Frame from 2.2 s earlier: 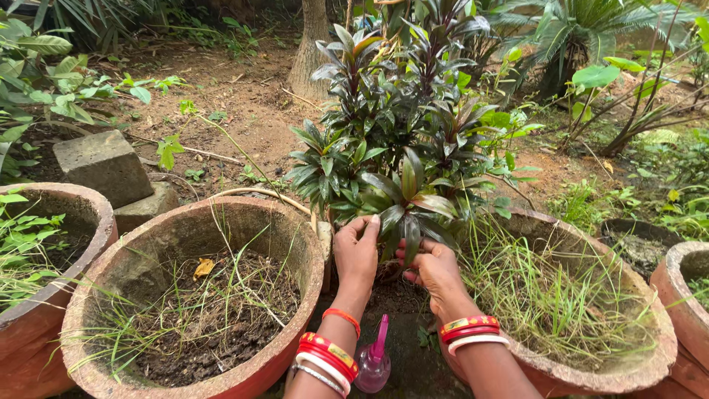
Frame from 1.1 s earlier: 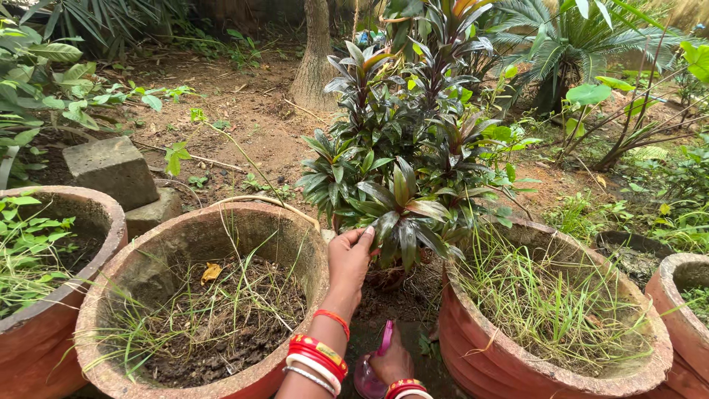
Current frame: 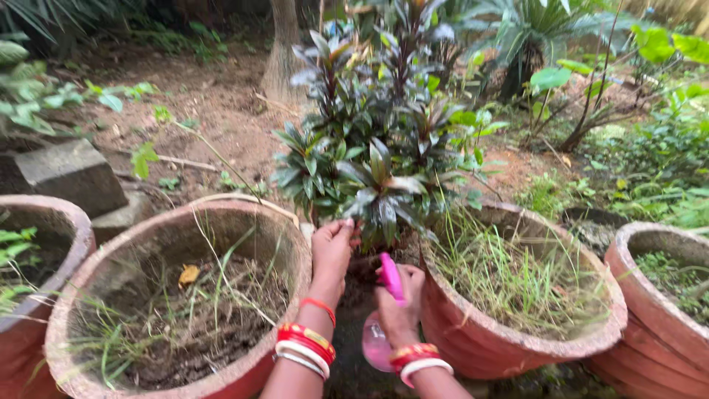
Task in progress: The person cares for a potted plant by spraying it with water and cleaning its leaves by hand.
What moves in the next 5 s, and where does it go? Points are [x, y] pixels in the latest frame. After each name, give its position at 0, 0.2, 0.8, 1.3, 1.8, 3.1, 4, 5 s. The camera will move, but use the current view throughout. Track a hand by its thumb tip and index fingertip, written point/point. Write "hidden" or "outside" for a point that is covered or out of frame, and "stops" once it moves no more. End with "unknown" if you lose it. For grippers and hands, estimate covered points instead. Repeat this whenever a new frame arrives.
pink spray bottle: [384, 321] [393, 317] [428, 314] [432, 322] [425, 307] [432, 285] [450, 281] [448, 281]
left hand: [350, 221]/[359, 224] [346, 227]/[356, 229] [327, 204]/[351, 214] [369, 220]/[375, 224] [361, 208]/[372, 218] [356, 213]/[364, 208] [375, 223]/[375, 218] [379, 226]/[376, 220]
right hand: [381, 289]/[385, 270] [397, 282]/[406, 243] [402, 283]/[405, 251] [403, 273]/[405, 260] [402, 269]/[401, 243] [400, 245]/[396, 230] [426, 243]/[420, 225] [422, 242]/[420, 228]

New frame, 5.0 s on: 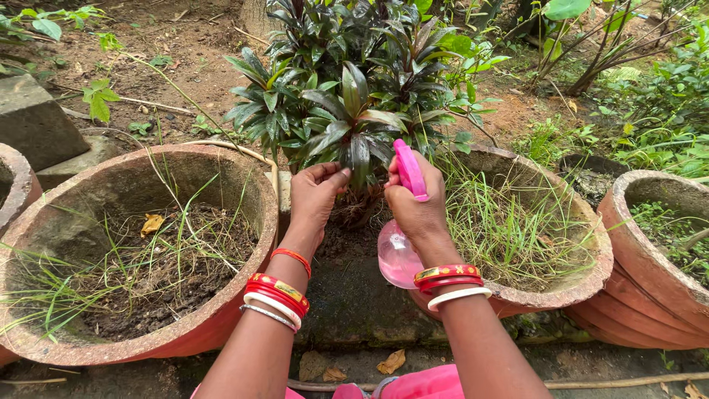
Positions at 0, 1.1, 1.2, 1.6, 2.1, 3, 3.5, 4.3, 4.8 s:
pink spray bottle: [404, 228] [396, 236] [396, 234] [392, 237] [388, 231] [377, 251] [388, 239] [403, 184] [485, 140]
left hand: [347, 172]/[345, 166] [330, 160]/[327, 154] [331, 163]/[333, 161] [341, 185]/[341, 168] [330, 176]/[333, 169] [310, 167]/[312, 159] [322, 164]/[320, 159] [317, 167]/[317, 166] [313, 165]/[312, 164]
right hand: [390, 189]/[387, 173] [382, 194]/[380, 179] [384, 191]/[384, 179] [378, 202]/[373, 180] [374, 195]/[368, 171] [352, 213]/[347, 198] [373, 195]/[371, 178] [357, 137]/[348, 133] [436, 107]/[420, 97]

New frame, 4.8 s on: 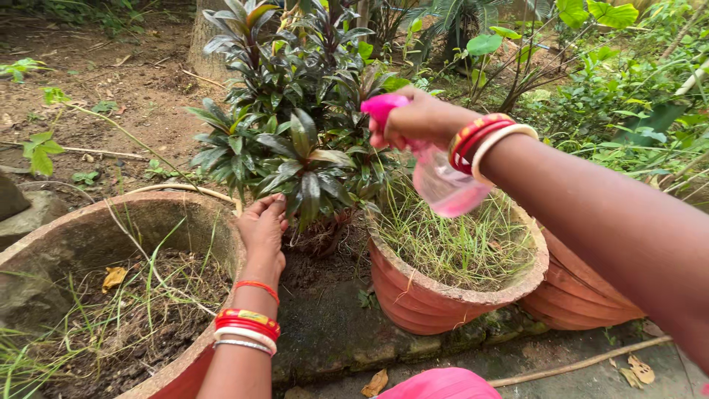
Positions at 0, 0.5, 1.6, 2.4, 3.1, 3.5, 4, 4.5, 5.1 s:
pink spray bottle: [435, 164] [383, 183] [381, 197] [392, 217] [320, 318] [323, 328] [329, 329] stops
left hand: [282, 197]/[281, 196] [285, 196]/[285, 196] [286, 198]/[288, 200] [285, 201]/[287, 200] [286, 200]/[287, 202] [290, 200]/[291, 199] [295, 206]/[294, 206] [306, 216]/[308, 214] [317, 200]/[322, 204]
right hand: [390, 138]/[376, 130] [335, 155]/[317, 140] [338, 159]/[329, 157] [372, 177]/[368, 163] [311, 301]/[337, 273] [316, 321]/[336, 290] [337, 292]/[340, 287] [342, 192]/[337, 194] [335, 200]/[336, 198]

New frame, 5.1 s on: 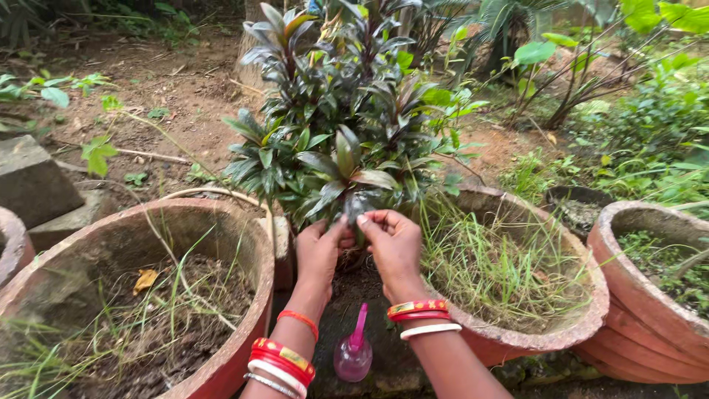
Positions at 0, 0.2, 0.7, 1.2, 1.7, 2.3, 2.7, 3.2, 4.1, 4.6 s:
left hand: [344, 217]/[349, 220] [347, 221]/[348, 218] [352, 221]/[352, 218] [358, 231]/[357, 222] [365, 237]/[363, 224] [366, 240]/[364, 226] [362, 233]/[362, 226] [346, 221]/[354, 226] [345, 224]/[346, 223] [342, 224]/[341, 220]
right hand: [362, 218]/[363, 216] [362, 219]/[364, 217] [361, 217]/[360, 218] [367, 211]/[368, 216] [368, 206]/[368, 214] [372, 206]/[367, 213] [372, 210]/[366, 213] [369, 218]/[365, 214] [350, 232]/[352, 230] [361, 215]/[371, 209]

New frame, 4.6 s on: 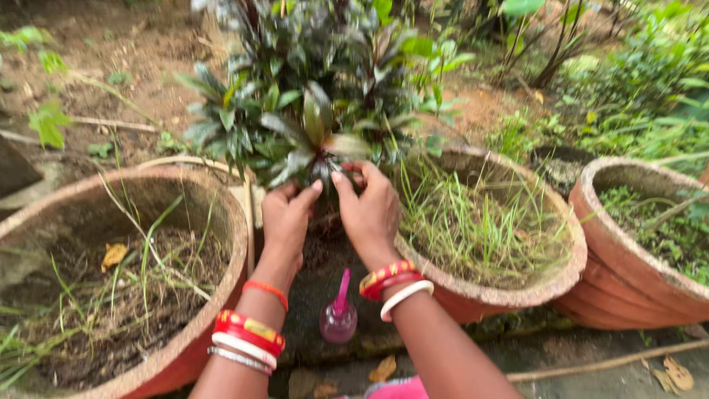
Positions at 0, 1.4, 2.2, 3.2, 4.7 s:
left hand: [318, 185]/[318, 182] [325, 183]/[327, 182] [310, 182]/[312, 185] [298, 185]/[302, 187] [301, 186]/[309, 193]
right hand: [338, 175]/[349, 168] [345, 180]/[344, 179] [328, 200]/[335, 195] [352, 197]/[347, 188] [358, 195]/[350, 188]

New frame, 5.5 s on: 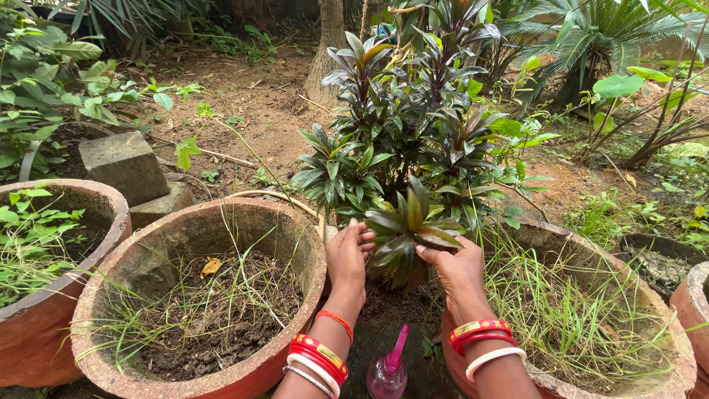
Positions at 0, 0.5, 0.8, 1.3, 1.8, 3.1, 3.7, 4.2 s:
left hand: [353, 220]/[369, 225] [396, 237]/[390, 231] [396, 245]/[392, 234] [405, 232]/[399, 228] [404, 236]/[395, 234] [405, 235]/[401, 232] [409, 241]/[405, 238] [412, 246]/[408, 241]
right hand: [418, 250]/[428, 230] [418, 248]/[427, 230] [427, 232]/[433, 221] [430, 235]/[425, 227] [430, 229]/[425, 225] [423, 223]/[419, 221] [430, 222]/[418, 226] [446, 220]/[442, 224]

